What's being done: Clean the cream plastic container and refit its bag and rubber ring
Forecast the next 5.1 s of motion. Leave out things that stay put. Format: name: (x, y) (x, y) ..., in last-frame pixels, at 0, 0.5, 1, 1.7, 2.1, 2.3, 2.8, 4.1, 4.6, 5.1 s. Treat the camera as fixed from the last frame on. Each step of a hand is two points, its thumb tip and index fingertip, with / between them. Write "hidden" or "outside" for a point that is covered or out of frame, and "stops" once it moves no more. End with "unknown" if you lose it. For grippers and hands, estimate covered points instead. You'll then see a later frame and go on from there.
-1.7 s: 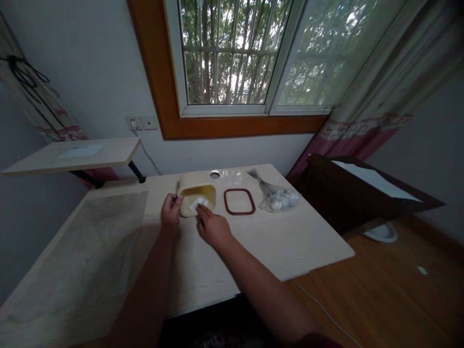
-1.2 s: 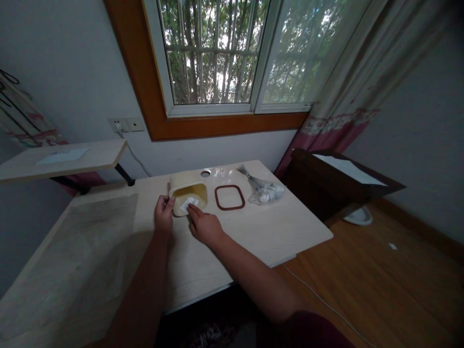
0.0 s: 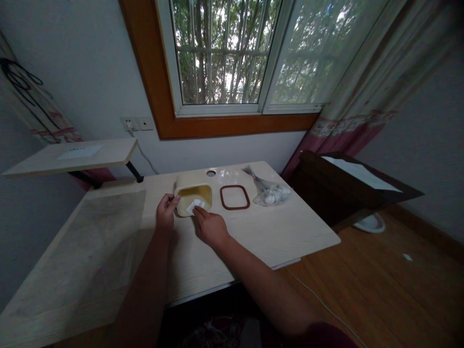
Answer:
white tissue: (195, 206) (179, 202) hidden hidden hidden hidden hidden (177, 197) (177, 197) hidden
left hand: (178, 197)/(176, 202) (176, 196)/(174, 202) (179, 196)/(177, 202) (180, 196)/(178, 203) (178, 195)/(175, 203) (177, 195)/(174, 203) (174, 196)/(170, 198) (173, 197)/(164, 197) stops
right hand: (199, 222)/(194, 209) (182, 202)/(185, 203) (187, 197)/(190, 200) (189, 198)/(192, 199) (185, 199)/(187, 200) (182, 201)/(184, 202) stops

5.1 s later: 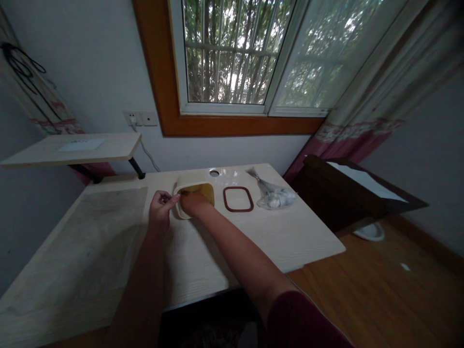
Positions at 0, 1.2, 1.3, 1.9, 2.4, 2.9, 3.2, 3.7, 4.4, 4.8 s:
cream plastic container: (195, 195) (199, 192) (200, 192) (204, 184) (203, 184) (198, 179) (198, 182) stops
white tissue: hidden hidden hidden (192, 197) (202, 197) (195, 196) (191, 198) (190, 196) (198, 193) (199, 194)
left hand: (178, 196)/(169, 198) (186, 192)/(180, 195) (189, 190)/(183, 193) (196, 173)/(189, 176) (198, 170)/(191, 171) (193, 188)/(188, 191) (188, 189)/(186, 193) (186, 189)/(185, 193) (188, 190)/(186, 195) (190, 192)/(188, 196)
right hand: (182, 200)/(183, 201) (191, 195)/(194, 195) (191, 196)/(193, 199) (195, 202)/(189, 197) (211, 206)/(205, 202) (198, 203)/(194, 197) (195, 209)/(190, 196) (196, 211)/(191, 196) (198, 212)/(196, 197) (199, 212)/(198, 198)

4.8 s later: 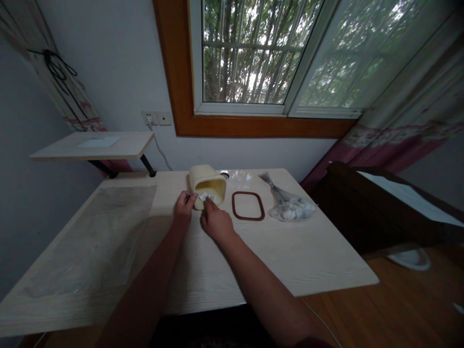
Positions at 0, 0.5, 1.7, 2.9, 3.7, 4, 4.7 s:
white tissue: (206, 197) (209, 196) (201, 200) (198, 201) hidden hidden (195, 188)
left hand: (196, 195)/(193, 199) (194, 194)/(193, 198) (193, 194)/(189, 195) (192, 194)/(187, 194) (193, 195)/(188, 195) (193, 195)/(189, 197) (187, 192)/(184, 196)
right hand: (204, 216)/(204, 201) (208, 215)/(207, 199) (203, 218)/(199, 200) (203, 210)/(201, 206) (200, 193)/(202, 195) (200, 193)/(204, 194) (192, 193)/(195, 194)

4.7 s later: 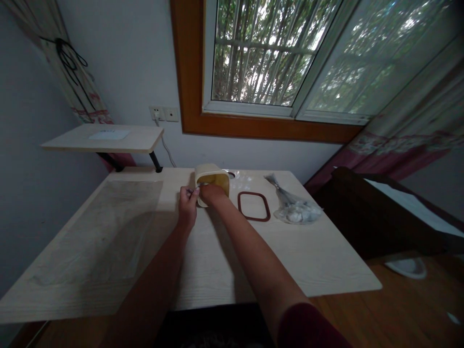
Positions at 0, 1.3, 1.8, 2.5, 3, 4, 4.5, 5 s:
white tissue: (202, 186) (206, 189) (216, 198) (212, 195) (208, 197) (217, 193) (206, 199) hidden
left hand: (197, 189)/(193, 193) (200, 190)/(198, 195) (202, 190)/(199, 196) (208, 193)/(204, 195) (208, 194)/(204, 197) (203, 191)/(200, 195) (202, 191)/(200, 195) (205, 193)/(202, 199)
right hand: (200, 190)/(202, 192) (204, 196)/(207, 198) (220, 211)/(218, 203) (213, 203)/(212, 197) (213, 210)/(210, 196) (223, 208)/(219, 196) (214, 209)/(209, 203) (207, 194)/(208, 194)

